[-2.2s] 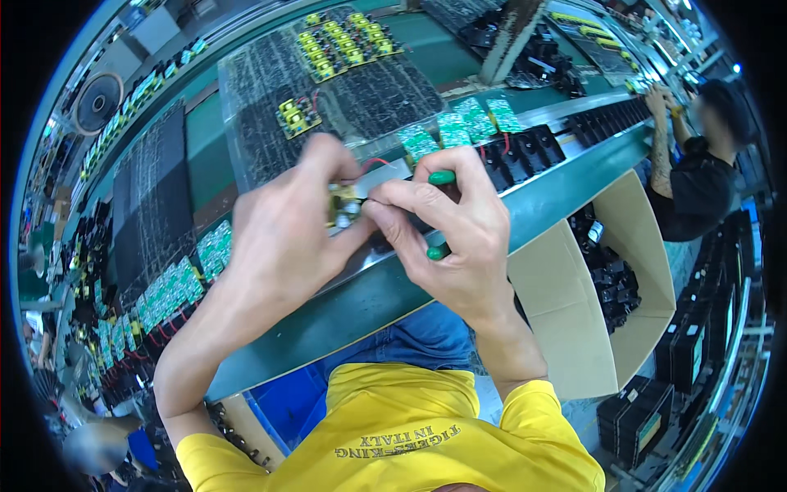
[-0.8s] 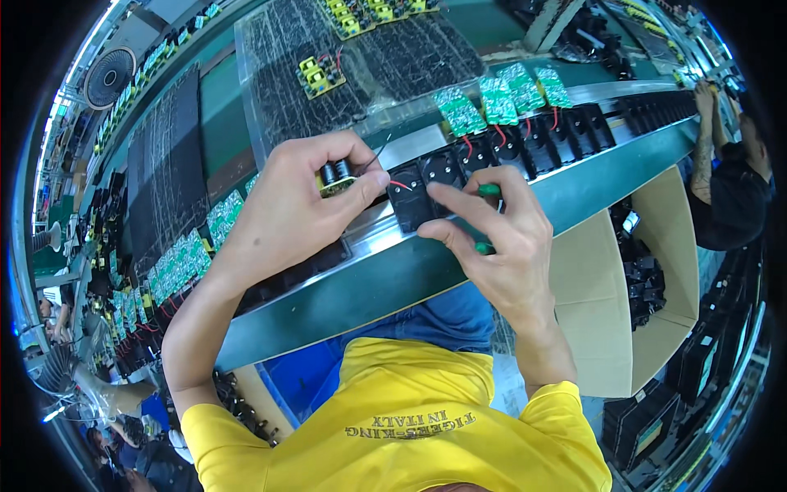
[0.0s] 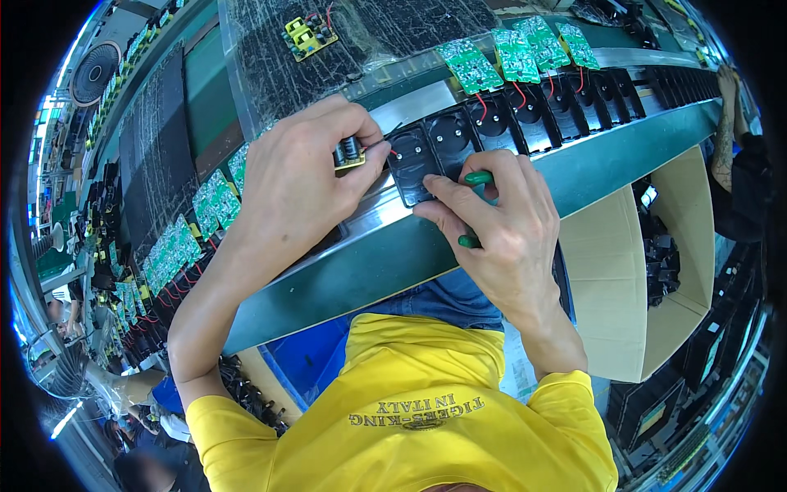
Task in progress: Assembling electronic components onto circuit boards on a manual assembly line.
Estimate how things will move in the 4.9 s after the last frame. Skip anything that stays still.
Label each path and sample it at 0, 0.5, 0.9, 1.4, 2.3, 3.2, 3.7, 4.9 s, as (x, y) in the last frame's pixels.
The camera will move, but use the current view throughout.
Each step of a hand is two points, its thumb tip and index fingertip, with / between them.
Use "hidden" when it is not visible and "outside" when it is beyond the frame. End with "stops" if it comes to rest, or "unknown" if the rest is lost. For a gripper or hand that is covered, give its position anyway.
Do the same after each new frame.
green-handled pliers: (473, 208) (474, 208) (486, 222) (451, 102) (484, 198) (483, 201) (484, 200) (438, 103)
circuit board with yellow transformer and wires: (349, 154) (354, 157) (360, 169) (354, 168) (368, 156) hidden hidden hidden
left hand: (372, 152)/(358, 151) (366, 153)/(358, 149) (377, 168)/(370, 160) (368, 159)/(380, 151) (382, 160)/(383, 155) (394, 144)/(387, 147) (397, 143)/(387, 146) (398, 154)/(392, 151)
right hand: (427, 201)/(436, 183) (428, 202)/(437, 184) (414, 215)/(430, 145) (523, 29)/(440, 46) (455, 198)/(450, 172) (447, 200)/(443, 174) (448, 199)/(444, 173) (447, 30)/(403, 52)

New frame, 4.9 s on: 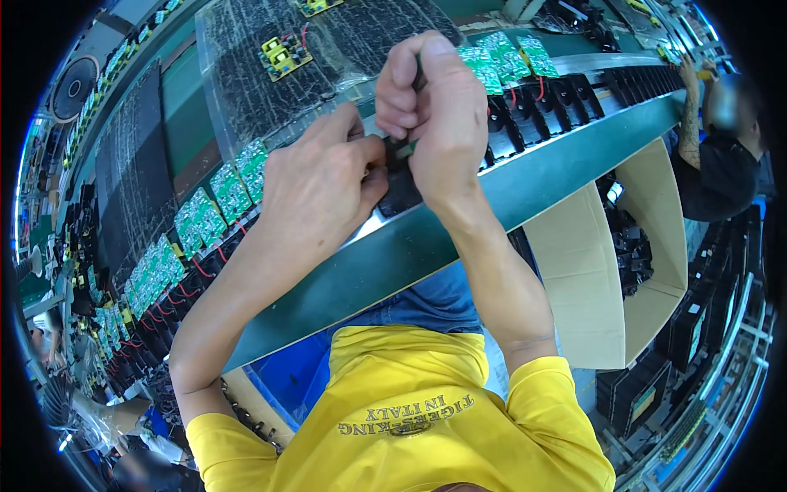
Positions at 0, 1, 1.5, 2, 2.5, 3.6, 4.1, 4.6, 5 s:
green-handled pliers: (411, 121) (474, 216) (506, 206) (513, 142) (566, 196) (471, 195) stops
circuit board with yellow transformer and wires: hidden (313, 119) (253, 159) stops
circuit board with yellow transformer and wires: (288, 61) (288, 61) (301, 61) (398, 124) (362, 170) (364, 142) (362, 142) (363, 142) (375, 148)
black plastic housing: (398, 188) (348, 216) (346, 224) stops
black plastic housing: (424, 152) (424, 152) (424, 152) (424, 152) (424, 152) (431, 160) (438, 161) stops
left hand: (372, 170)/(366, 168) (339, 178)/(355, 154) (285, 65)/(282, 50) (388, 146)/(403, 53) (424, 205)/(431, 170) (381, 142)/(372, 136) (381, 145)/(374, 139) (382, 143)/(372, 137) (385, 149)/(379, 141)
right hand: (420, 54)/(379, 75) (427, 216)/(415, 189) (447, 209)/(440, 168) (422, 151)/(427, 97) (456, 199)/(466, 160) (431, 197)/(440, 177) unknown

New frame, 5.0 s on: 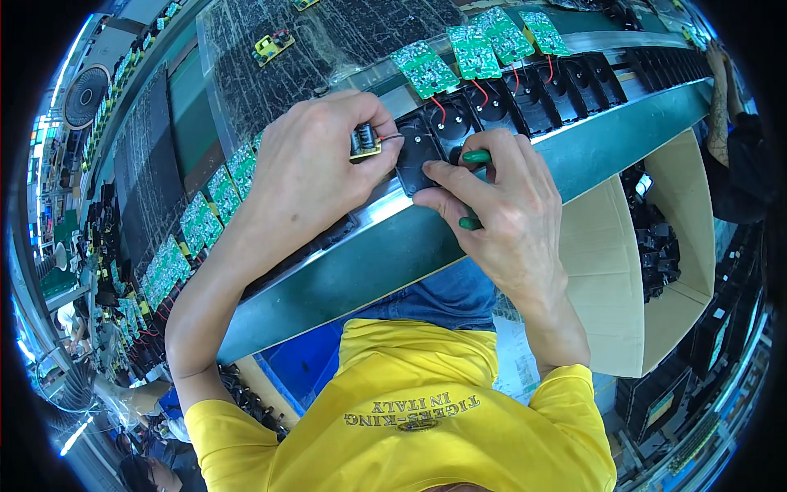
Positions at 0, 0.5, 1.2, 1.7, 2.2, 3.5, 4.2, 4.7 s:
green-handled pliers: (472, 188) (462, 96) (419, 114) (479, 191) (477, 196) (478, 193) (514, 116) (421, 90)
circuit board with yellow transformer and wires: (364, 143) (357, 159) (359, 157) (373, 152) (372, 141) (387, 141) (385, 147) (383, 151)
left hand: (374, 143)/(367, 135) (366, 154)/(378, 148) (373, 151)/(381, 145) (391, 144)/(388, 143) (399, 138)/(393, 138) (399, 136)/(393, 134) (395, 144)/(385, 144) (389, 152)/(381, 150)
right hand: (430, 194)/(434, 160) (488, 8)/(409, 19) (438, 28)/(401, 47) (441, 190)/(442, 170) (440, 192)/(440, 173) (440, 191)/(440, 172) (444, 97)/(420, 41) (446, 11)/(385, 37)

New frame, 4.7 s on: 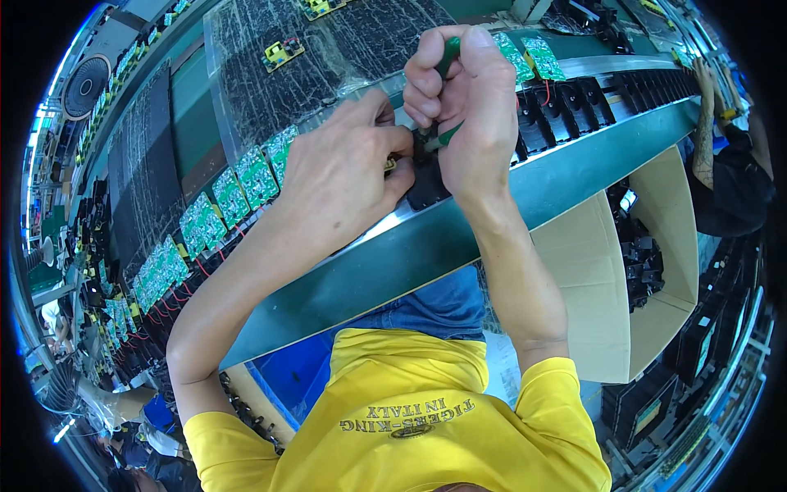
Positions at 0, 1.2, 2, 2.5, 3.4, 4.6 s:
green-handled pliers: (440, 108) (571, 129) (441, 269) (465, 249) (455, 346) (242, 359)
circuit board with yellow transformer and wires: (390, 164) (366, 113) (318, 135) stops
black plastic housing: (425, 182) (387, 173) (350, 201) (350, 201) (350, 201) hidden
bunch of green circuit boards wired to black housings: (529, 86) (505, 103) (334, 121) (445, 116) (440, 113) hidden
left hand: (397, 164)/(389, 162) (428, 237)/(427, 196) (481, 273)/(458, 196) (453, 231)/(445, 205) (476, 302)/(453, 293) (231, 323)/(207, 330)
right hand: (470, 37)/(410, 55) (533, 128)/(546, 114) (477, 441)/(374, 95) (432, 149)/(404, 68) (434, 112)/(393, 19) (149, 292)/(120, 229)

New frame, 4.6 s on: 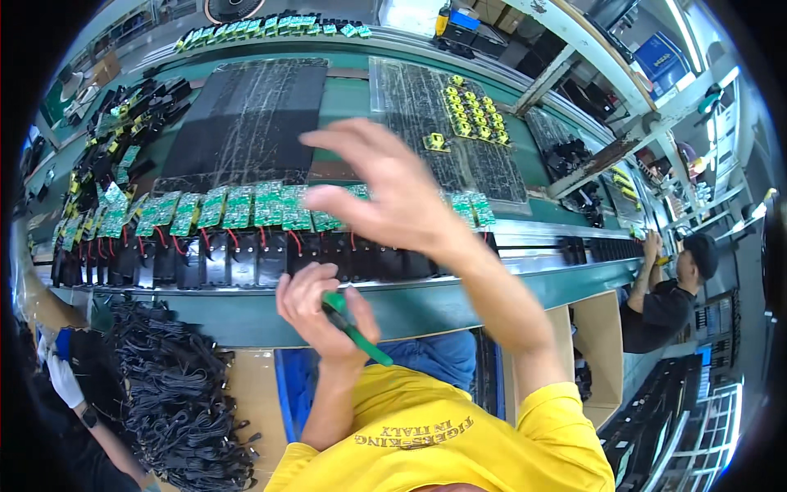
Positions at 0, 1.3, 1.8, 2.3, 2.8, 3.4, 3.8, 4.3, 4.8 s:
green-handled pliers: (349, 326) (306, 336) (372, 349) (551, 328) (570, 323) hidden hidden hidden (595, 255)
circuit board with yellow transformer and wires: (482, 209) (392, 218) hidden hidden hidden hidden hidden hidden hidden
row of empty black plastic housings: (615, 248) (615, 248) (615, 248) (615, 248) (615, 248) (615, 248) (600, 248) (586, 263) (522, 273)
left hand: (351, 291)/(338, 282) (312, 300)/(294, 285) (375, 312)/(370, 295) (518, 336)/(520, 301) (445, 248)/(449, 235) (378, 267)/(388, 247) (216, 268)/(225, 254) (325, 192)/(338, 176) (435, 157)/(443, 127)
right hand: (306, 209)/(315, 139) (379, 236)/(387, 185) (368, 228)/(392, 158) (537, 337)/(556, 300) (580, 302)/(573, 299) (619, 256)/(619, 248) (620, 243)/(625, 246) (620, 246)/(622, 247) (587, 255)/(592, 240)

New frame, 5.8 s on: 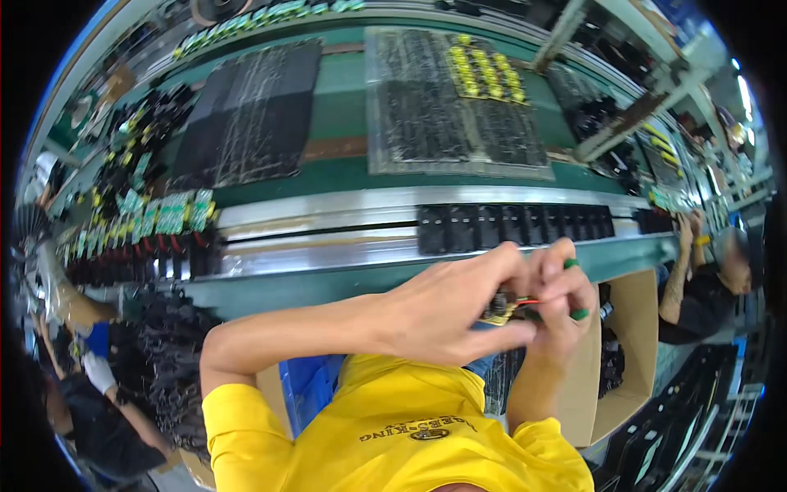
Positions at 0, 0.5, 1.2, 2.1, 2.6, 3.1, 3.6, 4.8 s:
green-handled pliers: (574, 289) (568, 291) (463, 269) (463, 269) (463, 268) (491, 204) (461, 192) (472, 261)
circuit board with yellow transformer and wires: (499, 309) (471, 270) (402, 198) (404, 200) (409, 206) (399, 216) (406, 220) (418, 218)
left hand: (496, 328)/(519, 288) (501, 278)/(497, 282) (407, 212)/(403, 210) (405, 214)/(406, 208) (413, 218)/(411, 213) (402, 219)/(408, 218) (405, 219)/(413, 219) (425, 215)/(424, 215)
right hand: (515, 309)/(525, 297) (526, 276)/(543, 268) (445, 257)/(448, 244) (444, 257)/(447, 244) (446, 257)/(448, 239) (531, 172)/(491, 164) (492, 156)/(459, 161) (446, 255)/(452, 241)

